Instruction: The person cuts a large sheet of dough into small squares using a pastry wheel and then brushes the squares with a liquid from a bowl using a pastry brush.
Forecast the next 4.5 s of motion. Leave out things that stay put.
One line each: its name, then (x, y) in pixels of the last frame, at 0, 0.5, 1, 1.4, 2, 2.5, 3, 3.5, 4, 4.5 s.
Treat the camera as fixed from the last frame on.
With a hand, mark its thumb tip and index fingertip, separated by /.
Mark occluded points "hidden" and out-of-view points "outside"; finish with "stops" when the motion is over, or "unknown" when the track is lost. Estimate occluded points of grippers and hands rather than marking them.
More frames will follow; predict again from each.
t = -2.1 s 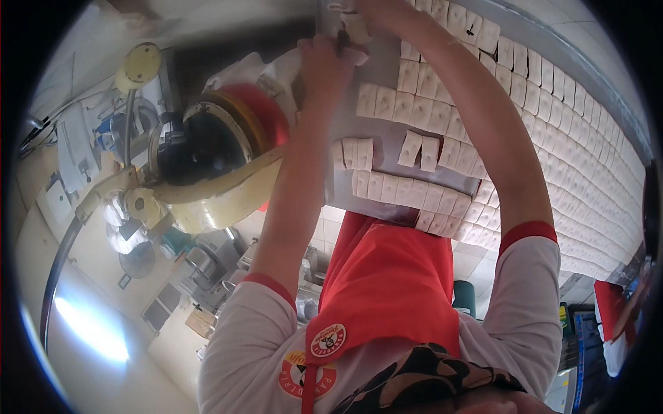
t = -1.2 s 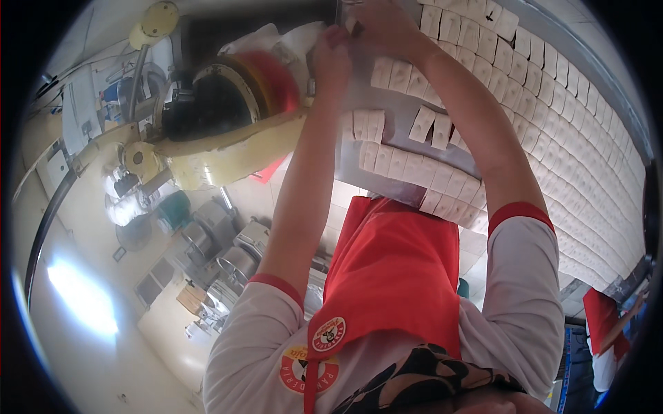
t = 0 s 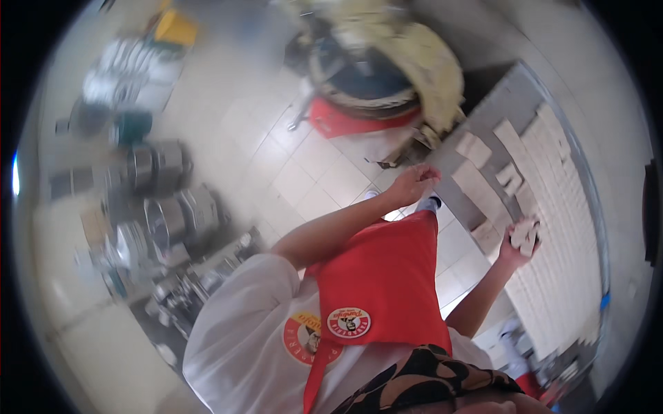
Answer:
bunch of dough scraps: (524, 236) (533, 215) (518, 175) (494, 193) (460, 184) (326, 198) (255, 232) (257, 311) (286, 365) (332, 399)
left hand: (433, 179)/(436, 176) (305, 187)/(306, 188) (284, 176)/(283, 184) (253, 114)/(254, 118) (227, 61)/(230, 63) (246, 9)/(240, 8) (249, 19)/(247, 17) (274, 81)/(274, 78) (345, 174)/(343, 171) (434, 336)/(441, 333)
right hand: (540, 238)/(537, 218) (547, 222)/(548, 203) (528, 173)/(527, 154) (501, 190)/(505, 173) (466, 186)/(473, 169) (342, 205)/(346, 190) (256, 252)/(263, 237) (255, 322)/(263, 322) (281, 371)/(291, 375) (326, 404)/(337, 407)

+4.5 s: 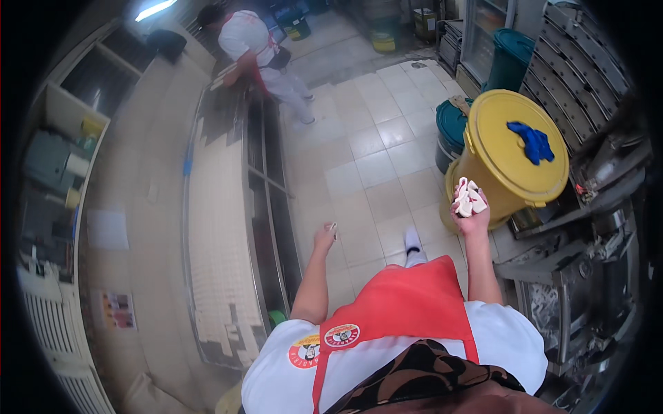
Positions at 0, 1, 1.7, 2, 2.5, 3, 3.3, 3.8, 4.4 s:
bunch of dough scraps: (468, 198) (414, 28) outside outside outside outside outside stops
small dough piece: (333, 229) hidden hidden hidden outside outside outside hidden hidden
left hand: (337, 229)/(331, 226) (325, 115)/(322, 120) (336, 66)/(333, 67) (333, 53)/(332, 56) outside outside outside (366, 31)/(366, 33) (360, 21)/(360, 25)
right hand: (481, 188)/(467, 179) (433, 41)/(423, 36) (423, 5)/(417, 4) outside outside outside outside stops

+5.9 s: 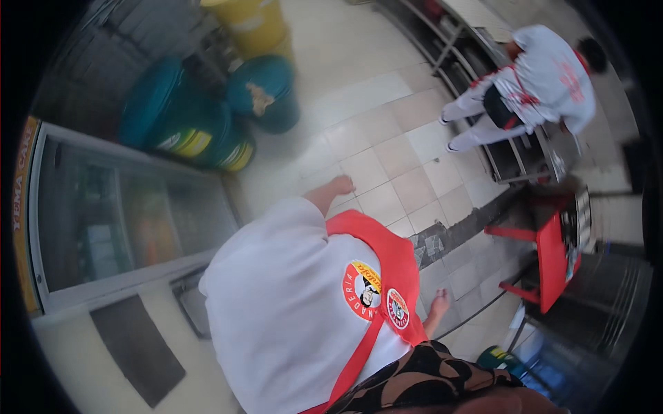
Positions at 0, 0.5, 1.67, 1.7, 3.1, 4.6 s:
left hand: (349, 192)/(342, 188) (301, 233)/(298, 229) (244, 62)/(244, 66) (243, 59)/(243, 63) (285, 29)/(284, 32) outside
right hand: (436, 287)/(441, 286) (432, 277)/(433, 276) (434, 130)/(436, 135) (429, 126)/(430, 131) (347, 71)/(356, 80) outside

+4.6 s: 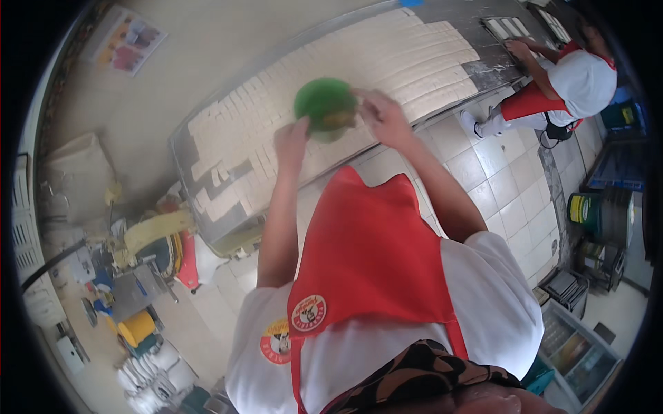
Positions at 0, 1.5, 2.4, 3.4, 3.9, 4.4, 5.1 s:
green plastic cup: (325, 108) (359, 98) (426, 38) (388, 26) (362, 38) (373, 40) (402, 19)
yellow-handled pastry brush: (338, 120) (392, 93) (456, 62) (466, 82) (466, 68) (401, 36) (418, 38)
left hand: (302, 121)/(304, 134) (356, 110)/(350, 116) (396, 65)/(386, 72) (338, 77)/(342, 82) (321, 96)/(327, 98) (331, 91)/(332, 101) (368, 54)/(368, 65)
right hand: (352, 116)/(348, 95) (393, 95)/(396, 89) (473, 56)/(469, 58) (459, 80)/(462, 80) (460, 64)/(463, 66) (402, 40)/(398, 38) (434, 36)/(431, 36)

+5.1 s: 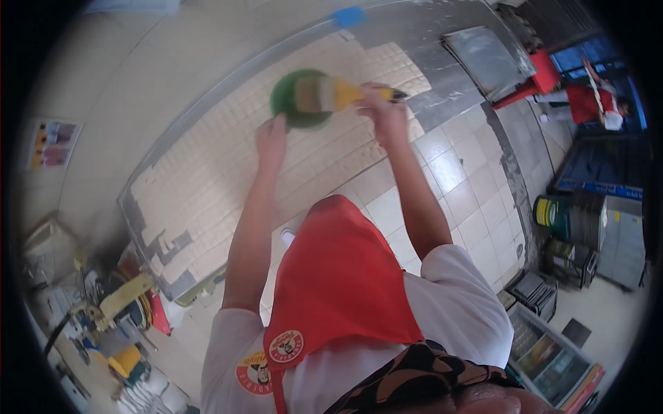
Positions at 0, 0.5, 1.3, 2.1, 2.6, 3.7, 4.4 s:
green plastic cup: (302, 98) (258, 115) (217, 190) (223, 192) (227, 188) (201, 198) (231, 151)
yellow-handled pastry brush: (342, 94) (394, 75) (356, 77) (342, 95) (344, 64) (242, 132) (226, 153)
left hand: (279, 117)/(283, 127) (248, 136)/(256, 140) (211, 215)/(219, 212) (215, 216)/(222, 213) (217, 212)/(225, 208) (193, 217)/(200, 221) (213, 166)/(215, 174)
right hand: (364, 90)/(363, 87) (383, 79)/(381, 76) (360, 80)/(358, 76) (350, 99)/(345, 95) (345, 58)/(351, 60) (248, 133)/(248, 123) (228, 154)/(226, 147)

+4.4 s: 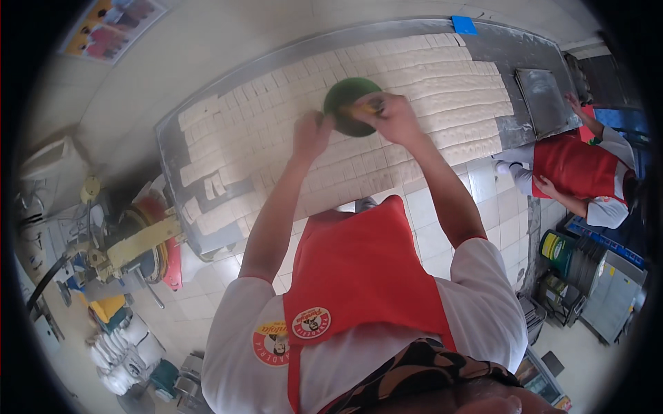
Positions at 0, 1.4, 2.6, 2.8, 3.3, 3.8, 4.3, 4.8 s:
green plastic cup: (353, 107) (314, 100) (288, 122) (289, 120) (294, 117) (352, 89) (391, 64) (376, 60)
yellow-handled pastry brush: (363, 108) (434, 30) (439, 33) (353, 56) (372, 53) (355, 84) (429, 71) (475, 46)
left hand: (330, 115)/(322, 124) (296, 116)/(304, 121) (272, 143)/(280, 142) (275, 140)/(282, 140) (280, 138)/(281, 140) (334, 105)/(325, 115) (371, 70)/(359, 84) (360, 72)/(353, 82)
right hand: (366, 110)/(364, 102) (435, 29)/(434, 26) (431, 34)/(435, 35) (363, 51)/(364, 47) (375, 51)/(375, 44) (363, 93)/(357, 87) (446, 67)/(443, 64) (471, 44)/(475, 43)

